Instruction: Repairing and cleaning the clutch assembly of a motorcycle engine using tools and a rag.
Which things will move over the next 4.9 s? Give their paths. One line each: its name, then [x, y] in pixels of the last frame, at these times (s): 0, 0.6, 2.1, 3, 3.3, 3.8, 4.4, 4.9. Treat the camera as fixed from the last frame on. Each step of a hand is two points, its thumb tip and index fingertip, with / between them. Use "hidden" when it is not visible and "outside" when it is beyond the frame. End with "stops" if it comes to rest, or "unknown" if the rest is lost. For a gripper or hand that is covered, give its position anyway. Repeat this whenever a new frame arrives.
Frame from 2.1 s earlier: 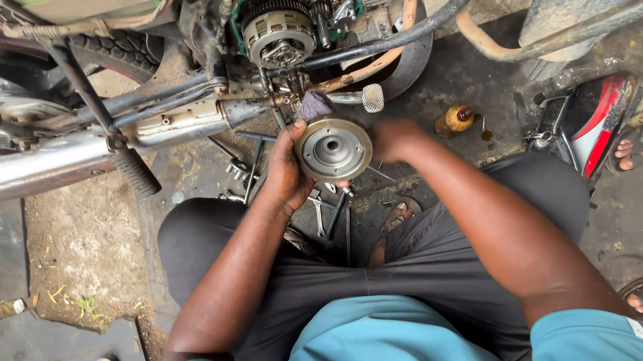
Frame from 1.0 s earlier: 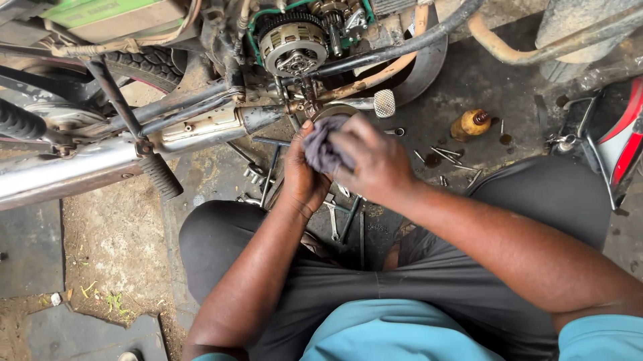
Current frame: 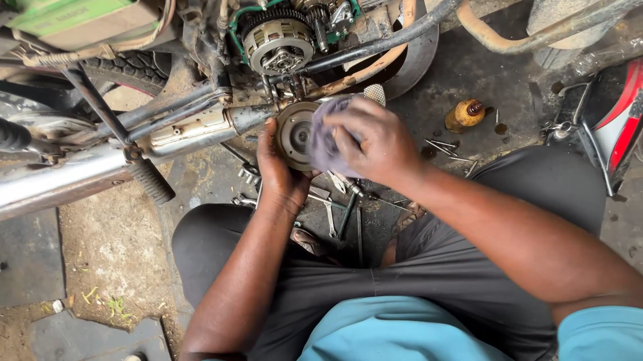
round metal clutch disc: [303, 135] [294, 130] hidden [296, 136] [292, 135] [283, 133] [307, 140] [331, 140]
purple-grey rag: [332, 138] [326, 117] [297, 142] [322, 156] [309, 135] [334, 170] [341, 146] [366, 138]
left hand: [268, 118]/[302, 114] [269, 124]/[290, 115] [289, 108]/[321, 107] [281, 109]/[312, 107] [285, 111]/[322, 105] [268, 110]/[304, 101] [287, 109]/[324, 105] [304, 110]/[338, 112]
right hand: [331, 144]/[328, 138] [319, 151]/[314, 132] [335, 144]/[322, 114] [351, 158]/[331, 148] [333, 164]/[307, 137] [343, 164]/[344, 148] [369, 142]/[355, 141] [344, 130]/[352, 111]

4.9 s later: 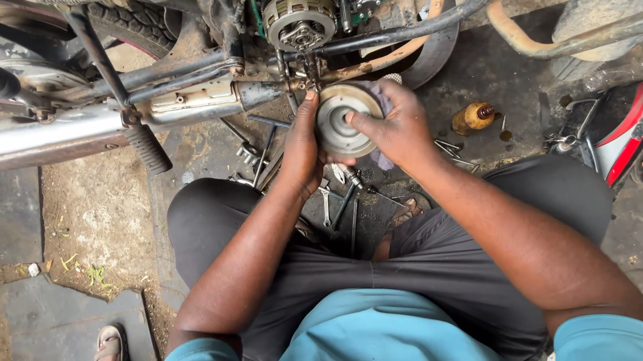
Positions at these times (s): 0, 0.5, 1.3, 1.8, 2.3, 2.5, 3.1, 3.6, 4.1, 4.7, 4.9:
round metal clutch disc: [348, 119] [302, 125] [370, 116] [365, 161] [391, 151] [391, 140] stops
purple-grey rag: [382, 120] [323, 125] [374, 150] [383, 164] [389, 153] [390, 146] [394, 124] [394, 124] [394, 124] [394, 124] [387, 114]
thin metal pick tool: [388, 198] [388, 198] [388, 198] [388, 198] [388, 198] [388, 198] hidden hidden [366, 118] hidden hidden
left hand: [308, 96]/[340, 102] [294, 97]/[327, 93] [336, 124]/[321, 99] [358, 122]/[338, 105] [354, 110]/[339, 96] [355, 111]/[340, 99] [378, 129]/[365, 109] [366, 127]/[352, 112] [335, 89]/[329, 86] [359, 134]/[359, 130] [359, 128]/[357, 120]
right hand: [347, 120]/[356, 101] [337, 155]/[331, 130] [335, 109]/[322, 114] [342, 143]/[357, 146] [375, 147]/[381, 140] [382, 138]/[385, 123] [347, 145]/[350, 135] [368, 196]/[367, 190] [360, 121]/[351, 106] [392, 135]/[393, 137] [389, 150]/[394, 145]

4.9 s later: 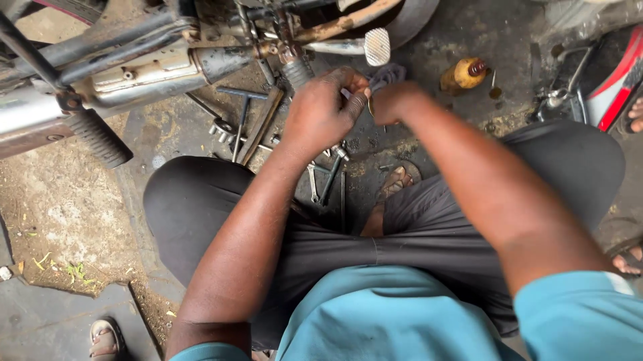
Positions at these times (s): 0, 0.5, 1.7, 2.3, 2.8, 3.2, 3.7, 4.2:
purple-grey rag: [387, 78] [380, 86] [324, 149] [359, 104] [350, 61] [262, 83] [263, 178] [346, 173]
thin metal pick tool: hidden hidden [425, 98] hidden hidden hidden [460, 121] [460, 121]
left hand: [367, 94]/[363, 85] [364, 102]/[361, 91] [362, 127]/[343, 121] [370, 97]/[364, 68] [308, 49]/[335, 15] [272, 39]/[278, 34] [302, 196]/[286, 149] [235, 305]/[200, 284]
right hand: [390, 118]/[394, 113] [379, 112]/[384, 108] [439, 74]/[441, 79] [360, 108]/[353, 114] [380, 53]/[378, 49] [329, 92]/[322, 43] [503, 134]/[505, 102] [533, 145]/[540, 108]

